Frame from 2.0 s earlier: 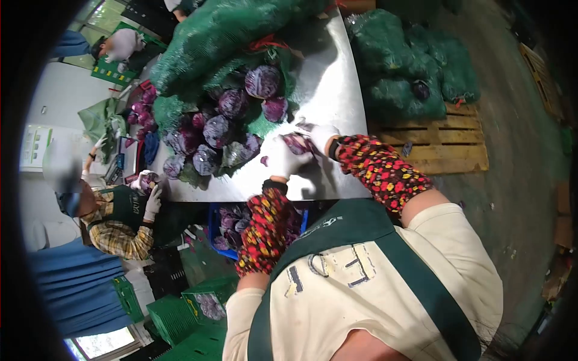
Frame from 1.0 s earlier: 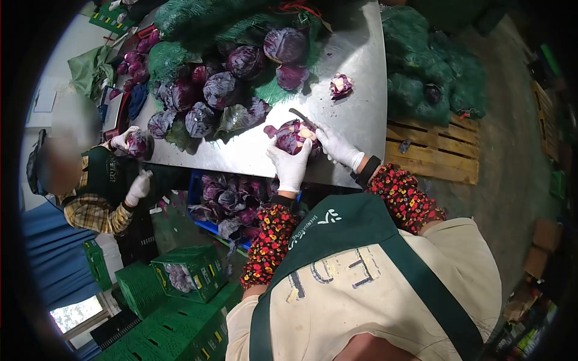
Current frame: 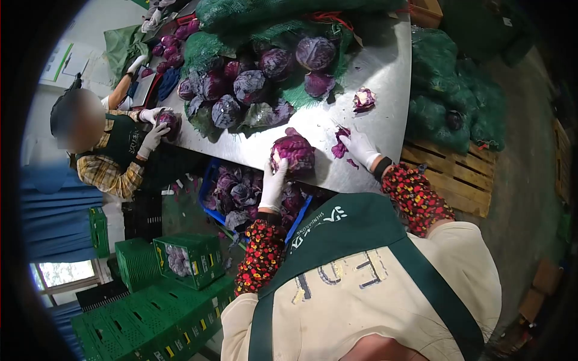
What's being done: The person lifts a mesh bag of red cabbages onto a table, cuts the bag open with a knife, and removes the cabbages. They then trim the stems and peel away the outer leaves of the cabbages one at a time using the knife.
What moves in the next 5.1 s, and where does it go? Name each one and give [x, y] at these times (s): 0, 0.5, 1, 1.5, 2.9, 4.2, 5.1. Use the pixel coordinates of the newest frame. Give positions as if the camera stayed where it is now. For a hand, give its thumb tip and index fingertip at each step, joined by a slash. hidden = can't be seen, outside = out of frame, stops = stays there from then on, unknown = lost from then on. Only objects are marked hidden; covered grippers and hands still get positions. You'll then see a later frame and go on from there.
knife with wooden handle: [340, 128] [312, 139] [325, 124] [328, 102] [321, 129] [325, 128] [314, 123]
red cabbage: [293, 155] [312, 147] [321, 138] [303, 161] [320, 148] [319, 141] [324, 147]
bunch of loose purple cabbage leaves: [340, 144] [342, 112] stops
left hand: [288, 160]/[277, 154] [327, 162]/[294, 136] [333, 153]/[302, 129] [310, 180]/[282, 151] [331, 164]/[301, 134] [334, 159]/[302, 133] [331, 170]/[307, 128]
right hand: [341, 137]/[349, 127] [327, 151]/[327, 130] [335, 129]/[335, 130] [325, 109]/[334, 97] [330, 139]/[328, 122] [331, 138]/[331, 124] [332, 138]/[330, 126]

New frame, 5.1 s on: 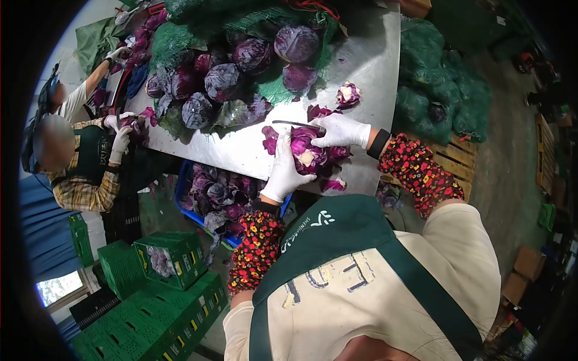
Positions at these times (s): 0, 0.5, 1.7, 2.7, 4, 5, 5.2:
knife with wooden handle: [294, 124] [311, 107] [307, 104] [300, 118] [312, 116] [302, 127] [304, 125]
red cabbage: [305, 151] [312, 152] [298, 155] [303, 146] [290, 153] [294, 144] [294, 143]
bunch of loose purple cabbage leaves: [325, 117] [337, 137] [334, 119] stops
left hand: [313, 175]/[287, 130] [315, 177]/[297, 131] [307, 188]/[278, 141] [307, 170]/[283, 133] [303, 167]/[267, 143] [310, 161]/[276, 133] [309, 161]/[276, 133]
right hand: [314, 141]/[311, 126] [316, 116]/[320, 113] [308, 110]/[313, 104] [313, 124]/[313, 116] [327, 125]/[329, 122] [305, 148]/[312, 132] [304, 148]/[313, 136]

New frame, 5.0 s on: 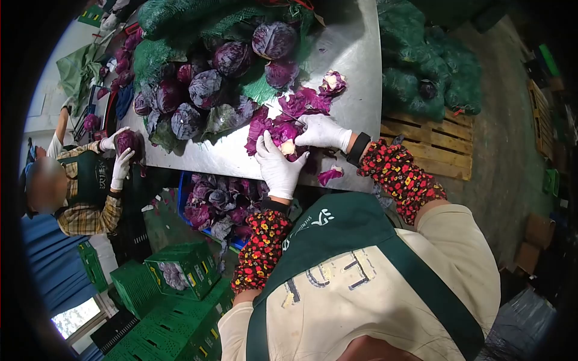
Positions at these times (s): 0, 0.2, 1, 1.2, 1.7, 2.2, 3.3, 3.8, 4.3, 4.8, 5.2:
knife with wooden handle: [291, 121] [292, 119] [296, 113] [301, 112] [299, 105] [264, 114] [273, 83] [293, 133] [320, 111] [337, 59] [263, 136]
red cabbage: [284, 139] [284, 138] [283, 132] [284, 132] [264, 140] [226, 180] [233, 146] [130, 121] [138, 106] [128, 83] [128, 83]
bunch of loose purple cabbage leaves: [303, 106] [303, 106] [303, 106] [303, 106] [303, 106] [303, 106] [303, 106] [303, 106] [303, 106] [260, 102] [225, 171]
left hand: [303, 154]/[264, 131] [303, 154]/[265, 131] [298, 139]/[264, 127] [298, 138]/[264, 127] [249, 146]/[255, 137] [219, 189]/[231, 158] [230, 170]/[205, 139] [116, 129]/[122, 125] [143, 105]/[130, 105] [326, 131]/[319, 84] [281, 177]/[277, 164]
right hand: [296, 141]/[302, 125] [295, 141]/[302, 128] [302, 141]/[307, 115] [309, 131]/[309, 120] [306, 119]/[311, 115] [264, 124]/[268, 109] [262, 138]/[259, 136] [293, 167]/[289, 162] [304, 141]/[297, 141] [346, 68]/[331, 53] [275, 150]/[256, 134]

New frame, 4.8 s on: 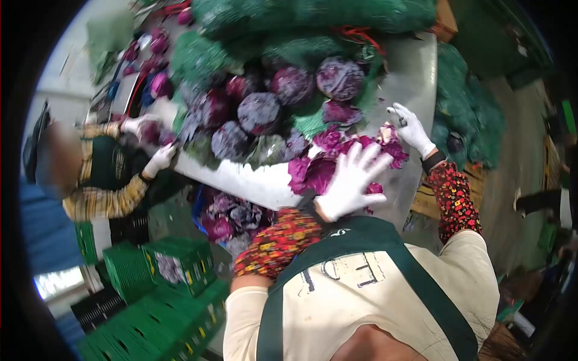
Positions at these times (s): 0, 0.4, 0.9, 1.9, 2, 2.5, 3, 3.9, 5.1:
knife with wooden handle: [396, 117] [309, 175] [345, 171] [323, 166] [337, 168] [337, 182] [334, 194] [369, 204] [357, 183]
red cabbage: [229, 142] [229, 142] [229, 142] [282, 184] [302, 185] [321, 193] [327, 193] [301, 196] [336, 197]
bunch of loose purple cabbage leaves: [332, 164] [273, 198] [244, 228] stops
left hand: [380, 199]/[387, 156] [319, 220]/[318, 207] [233, 216]/[230, 205] [284, 205]/[259, 170] [311, 214]/[283, 173] [332, 207]/[306, 181] [336, 207]/[312, 179] [305, 210]/[279, 180] [340, 208]/[325, 178]
right hand: [402, 129]/[391, 110] [317, 192]/[301, 172] [356, 192]/[349, 182] [322, 183]/[308, 180] [323, 190]/[324, 175] [351, 201]/[352, 191] [354, 210]/[357, 201] [367, 218]/[365, 203] [355, 196]/[353, 191]

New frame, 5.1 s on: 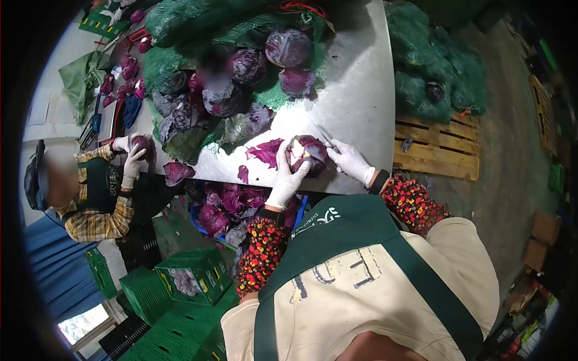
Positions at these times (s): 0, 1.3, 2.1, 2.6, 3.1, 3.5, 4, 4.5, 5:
knife with wooden handle: [326, 138] [242, 219] [312, 157] [335, 95] [304, 153] [301, 141] [301, 123] [301, 138] [313, 138]
left hand: [311, 164]/[289, 138] [325, 171]/[294, 153] [325, 172]/[288, 146] [322, 179]/[287, 149] [323, 168]/[292, 142] [321, 162]/[289, 142] [315, 167]/[284, 148] [322, 171]/[288, 149] [327, 165]/[290, 147]
right hand: [326, 150]/[326, 148] [304, 178]/[281, 154] [322, 158]/[307, 140] [340, 101]/[341, 95] [326, 162]/[320, 140] [319, 146]/[313, 134] [312, 129]/[303, 123] [320, 146]/[315, 131] [324, 144]/[319, 135]

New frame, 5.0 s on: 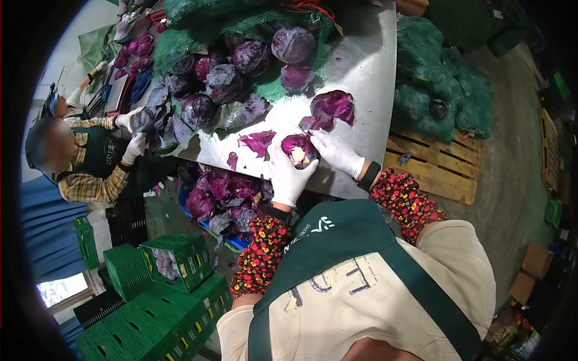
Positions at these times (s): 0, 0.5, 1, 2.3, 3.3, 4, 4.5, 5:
knife with wooden handle: [303, 134] [304, 137] [304, 140] [300, 112] hidden [303, 117] hidden hidden
red cabbage: [299, 152] [290, 162] [305, 160] [299, 147] [307, 142] [311, 156] [307, 166] [323, 162]
left hand: [314, 162]/[279, 140] [301, 179]/[273, 152] [311, 181]/[291, 145] [299, 167]/[286, 129] [312, 164]/[287, 134] [310, 172]/[296, 130] [300, 186]/[296, 148] [314, 182]/[307, 136]
right hand: [313, 141]/[310, 132] [315, 133]/[321, 123] [310, 146]/[316, 140] [311, 132]/[317, 119] [317, 129]/[320, 130] [301, 142]/[306, 131] [304, 137]/[309, 132] [317, 157]/[315, 137]

